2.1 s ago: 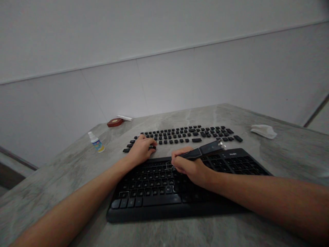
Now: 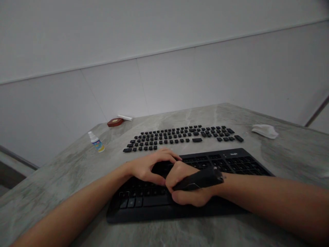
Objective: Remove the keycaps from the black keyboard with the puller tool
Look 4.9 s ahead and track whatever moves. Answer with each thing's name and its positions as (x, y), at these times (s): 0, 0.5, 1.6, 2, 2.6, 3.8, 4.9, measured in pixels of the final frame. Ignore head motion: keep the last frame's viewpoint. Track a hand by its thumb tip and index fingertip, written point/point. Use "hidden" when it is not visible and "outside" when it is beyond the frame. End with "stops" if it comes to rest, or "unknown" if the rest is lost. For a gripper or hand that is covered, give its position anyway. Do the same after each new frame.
black keycap puller tool: (199, 180) (206, 204) (189, 184) (198, 187) (193, 168) (197, 163) (207, 156)
small black keycap: (169, 189) (169, 189) (169, 189) (169, 189) hidden (173, 187) (169, 157)
left hand: (167, 184)/(179, 170) (162, 192)/(164, 191) (163, 190)/(172, 186) (167, 188)/(166, 185) (171, 196)/(169, 194) (173, 192)/(176, 192) (170, 159)/(173, 155)
right hand: (176, 197)/(184, 201) (174, 203)/(182, 203) (172, 195)/(181, 195) (175, 196)/(181, 201) (170, 188)/(177, 196) (178, 180)/(184, 188) (182, 172)/(193, 178)

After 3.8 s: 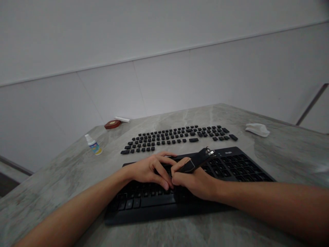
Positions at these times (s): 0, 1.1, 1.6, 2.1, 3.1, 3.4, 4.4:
black keycap puller tool: (193, 163) (203, 155) (202, 156) (203, 156) (201, 158) stops
small black keycap: (171, 187) (167, 157) (164, 151) (162, 149) hidden hidden (164, 149)
left hand: (171, 192)/(174, 192) (167, 160)/(170, 156) (164, 152)/(163, 150) (162, 148)/(165, 149) (166, 145)/(169, 143) (171, 144)/(174, 141) (165, 147)/(164, 149)
right hand: (175, 180)/(181, 187) (179, 172)/(189, 178) (180, 172)/(189, 177) (179, 172)/(188, 177) (178, 173)/(186, 178) (177, 174)/(187, 176) (178, 175)/(187, 179)

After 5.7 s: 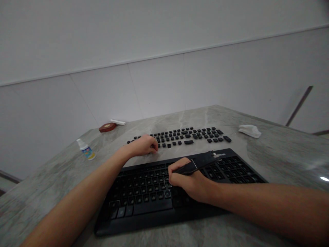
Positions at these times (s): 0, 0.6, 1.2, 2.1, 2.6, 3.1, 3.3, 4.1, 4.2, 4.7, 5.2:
small black keycap: (153, 149) (155, 150) (159, 152) (158, 150) (156, 151) (153, 150) (153, 150) hidden hidden hidden hidden
left hand: (154, 152)/(156, 153) (155, 153)/(157, 154) (160, 157)/(158, 158) (157, 152)/(160, 153) (155, 154)/(154, 155) (153, 154)/(153, 152) (153, 154)/(153, 151) (160, 152)/(159, 149) (164, 154)/(166, 147) (169, 158)/(171, 147) (169, 157)/(172, 145)

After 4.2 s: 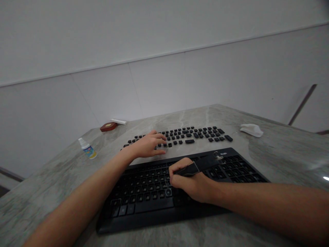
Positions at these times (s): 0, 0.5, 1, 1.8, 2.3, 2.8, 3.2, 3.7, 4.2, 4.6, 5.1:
black keycap puller tool: (198, 165) (198, 165) (198, 165) (198, 167) (195, 181) (208, 208) (194, 184) (186, 173) (186, 180) (187, 169) (195, 163)
left hand: (165, 153)/(167, 146) (170, 157)/(172, 146) (170, 156)/(173, 144) (162, 137)/(165, 135) (168, 177)/(176, 180) (160, 193)/(168, 199) (162, 192)/(168, 196) (161, 184)/(165, 190) (165, 194)/(172, 198) (168, 197)/(169, 201) (170, 195)/(178, 194)
right hand: (173, 182)/(179, 187) (172, 181)/(179, 187) (172, 182)/(180, 188) (172, 182)/(179, 189) (171, 196)/(181, 200) (180, 209)/(187, 203) (175, 202)/(182, 202) (171, 196)/(178, 199) (170, 191)/(179, 197) (170, 190)/(177, 193) (176, 183)/(184, 188)

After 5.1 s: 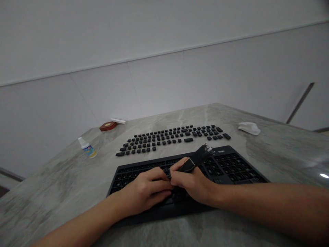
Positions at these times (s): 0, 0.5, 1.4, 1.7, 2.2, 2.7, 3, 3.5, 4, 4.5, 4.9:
black keycap puller tool: (193, 161) (201, 152) (201, 154) stops
small black keycap: (172, 188) (157, 149) (161, 149) (162, 150) (162, 150) (162, 150) (163, 149) (163, 149) (162, 149) (161, 149) (159, 147)
left hand: (169, 192)/(177, 191) (157, 150)/(159, 149) (161, 148)/(165, 148) (161, 148)/(166, 149) (162, 149)/(166, 150) (159, 150)/(163, 152) (152, 146)/(160, 146) (153, 150)/(155, 150) (159, 149)/(162, 149) stops
right hand: (174, 180)/(182, 185) (176, 164)/(185, 170) (175, 167)/(185, 172) (175, 166)/(185, 171) (174, 167)/(185, 170) (175, 166)/(184, 170) (174, 167)/(183, 171) (175, 167)/(184, 172) (174, 167)/(184, 170) stops

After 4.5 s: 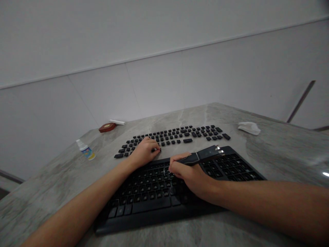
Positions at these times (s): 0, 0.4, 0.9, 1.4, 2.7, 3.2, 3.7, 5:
black keycap puller tool: (197, 156) (197, 156) (196, 154) (201, 170) (206, 183) (210, 198) (210, 198) (203, 187)
left hand: (159, 151)/(160, 153) (157, 150)/(159, 152) (165, 154)/(170, 154) (172, 182)/(173, 187) (166, 187)/(175, 194) (166, 185)/(176, 194) (167, 182)/(175, 190) (174, 193)/(177, 199)
right hand: (171, 168)/(183, 172) (172, 169)/(183, 172) (173, 166)/(181, 171) (179, 180)/(175, 184) (183, 194)/(181, 197) (188, 204)/(181, 204) (186, 206)/(179, 204) (176, 197)/(185, 202)

